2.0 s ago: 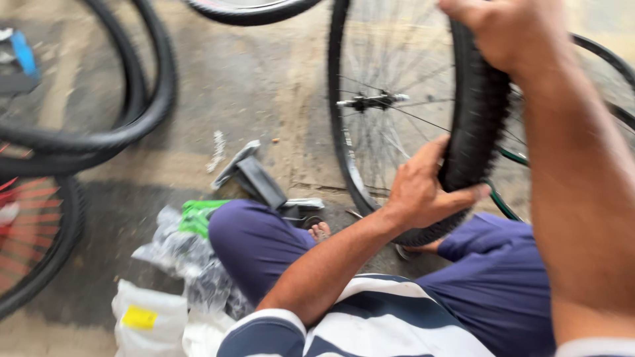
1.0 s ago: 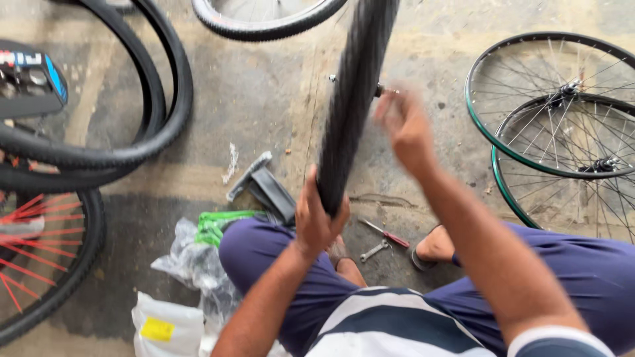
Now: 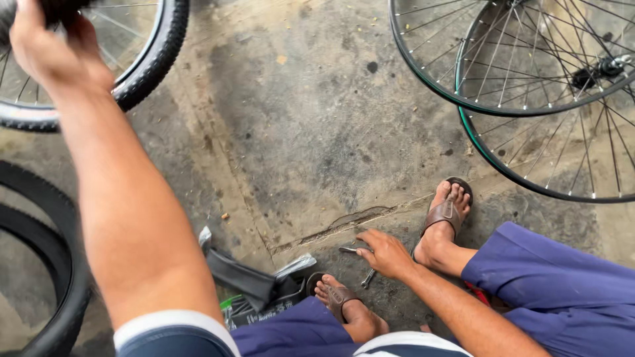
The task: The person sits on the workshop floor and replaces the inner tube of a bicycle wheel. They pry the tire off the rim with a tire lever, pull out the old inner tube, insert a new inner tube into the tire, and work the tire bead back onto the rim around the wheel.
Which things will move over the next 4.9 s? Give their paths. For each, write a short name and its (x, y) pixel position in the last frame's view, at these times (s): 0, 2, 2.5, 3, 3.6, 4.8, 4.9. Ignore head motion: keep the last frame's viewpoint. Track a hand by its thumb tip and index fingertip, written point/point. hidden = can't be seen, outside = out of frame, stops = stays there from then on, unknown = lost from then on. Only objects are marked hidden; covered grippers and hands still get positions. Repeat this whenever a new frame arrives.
black knobby bicycle tire: (35, 253) outside outside outside outside hidden (195, 248)

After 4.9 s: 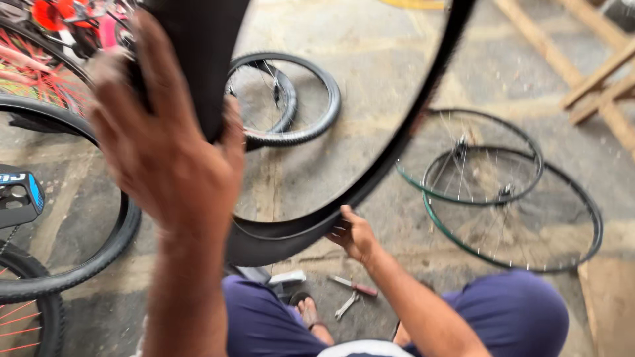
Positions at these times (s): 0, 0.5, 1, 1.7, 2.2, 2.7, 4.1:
black knobby bicycle tire: (313, 99) (301, 169) (365, 198) (378, 98) (330, 169) (292, 153) (297, 173)
green spoked wheel rim: (466, 156) (466, 156) (466, 156) (466, 156) (466, 156) (466, 156) (465, 185)
left hand: (222, 135)/(160, 86) (271, 181)/(258, 148) (190, 227)/(209, 219) (221, 175)/(176, 140) (309, 160)/(304, 141) (284, 158)/(278, 153) (295, 209)/(293, 189)
right hand: (338, 204)/(331, 205) (359, 240)/(360, 237) (497, 185)/(460, 194) (561, 177)/(535, 138) (360, 237)/(388, 181) (391, 209)/(396, 194) (469, 245)/(474, 236)

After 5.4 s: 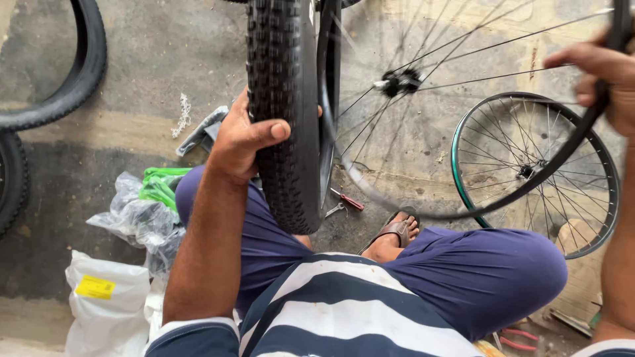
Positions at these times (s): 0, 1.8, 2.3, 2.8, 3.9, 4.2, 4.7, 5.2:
black knobby bicycle tire: (290, 104) (293, 145) (289, 126) (300, 116) (361, 25) (377, 44) (404, 63) (394, 75)
green spoked wheel rim: (456, 79) hidden hidden hidden (364, 58) (355, 66) (369, 74) (362, 95)
left hand: (288, 129)/(300, 89) (297, 169)/(296, 126) (280, 120)/(286, 94) (293, 114)/(301, 82) outside outside outside outside/(410, 15)

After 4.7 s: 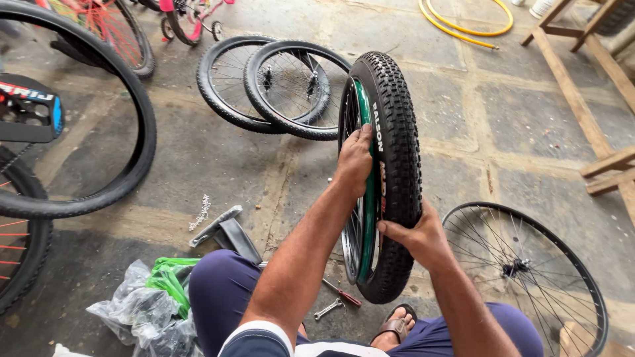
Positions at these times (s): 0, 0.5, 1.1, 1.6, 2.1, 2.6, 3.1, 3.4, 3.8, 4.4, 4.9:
black knobby bicycle tire: (385, 178) (377, 186) (400, 210) (408, 199) (401, 194) (390, 205) (382, 202) (385, 187) (381, 182) (391, 186) (395, 184)
green spoked wheel rim: (361, 183) (354, 197) (413, 217) (397, 213) (395, 217) (394, 217) (380, 210) (375, 201) (373, 200) (376, 204) (377, 203)
red-handled screwdriver: (342, 294) (342, 294) (342, 294) (342, 294) (342, 294) (342, 294) (342, 294) (342, 294) (316, 314) (340, 240) (329, 217)
left hand: (367, 120)/(383, 128) (366, 135)/(386, 150) (367, 216)/(353, 163) (334, 189)/(338, 149) (344, 196)/(348, 163) (349, 210)/(335, 169) (326, 185)/(314, 172) (322, 180)/(316, 143) (314, 180)/(308, 150) (315, 184)/(307, 152) (316, 186)/(311, 153)
right hand: (379, 225)/(386, 206) (364, 241)/(345, 218) (383, 191)/(382, 181) (358, 212)/(359, 198) (322, 206)/(311, 200) (355, 190)/(347, 189) (336, 298)/(333, 292) (343, 293)/(340, 284) (317, 298)/(317, 305) (338, 259)/(335, 256) (333, 222)/(321, 221)

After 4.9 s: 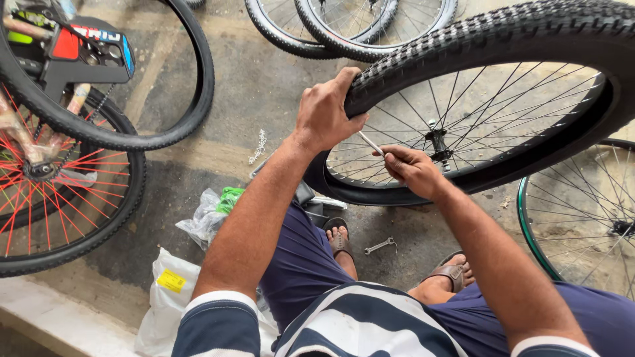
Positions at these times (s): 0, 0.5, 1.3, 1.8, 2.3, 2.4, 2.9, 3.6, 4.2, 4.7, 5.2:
black knobby bicycle tire: (471, 109) (482, 111) (459, 120) (411, 127) (409, 153) (417, 139) (422, 144) stops
green spoked wheel rim: (444, 134) (454, 141) (456, 136) (417, 123) (410, 146) (420, 137) stops
red-handled screwdriver: (379, 150) (333, 154) (388, 197) (380, 230) (413, 226) (400, 214) (379, 248) (361, 265) stops
flat black inner tube: (303, 193) (303, 193) (303, 193) (303, 193) (303, 193) (303, 193) (286, 167) (284, 76) hidden (447, 209) (431, 204)
left hand: (364, 114)/(359, 72) (379, 128)/(380, 76) (359, 141)/(352, 107) (348, 132)/(313, 96) (341, 149)/(319, 150) (345, 129)/(312, 113) (312, 170)/(281, 164) (277, 76)/(270, 75) outside unknown
right hand: (387, 156)/(374, 154) (315, 165)/(304, 164) (371, 194)/(370, 192) (379, 243)/(382, 224) (424, 249)/(428, 236) (410, 230)/(414, 221) (396, 264)/(396, 253) (402, 247)/(406, 231) (445, 219)/(464, 193) (393, 237)/(431, 194) (457, 190)/(455, 192)

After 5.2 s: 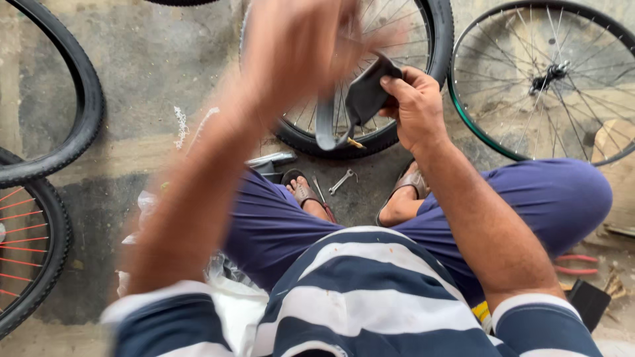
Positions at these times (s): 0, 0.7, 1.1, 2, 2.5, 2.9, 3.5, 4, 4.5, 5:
flat black inner tube: (359, 99) (276, 86) (283, 90) (298, 105) (301, 112) stops
right hand: (384, 81)/(383, 83) (338, 119)/(334, 123) (346, 138)/(344, 129) (348, 156)/(350, 145) (350, 154)/(351, 158) (349, 155)/(350, 153) (349, 154)/(350, 151) (350, 161)/(351, 157) (353, 156)/(352, 161) (362, 146)/(360, 151)

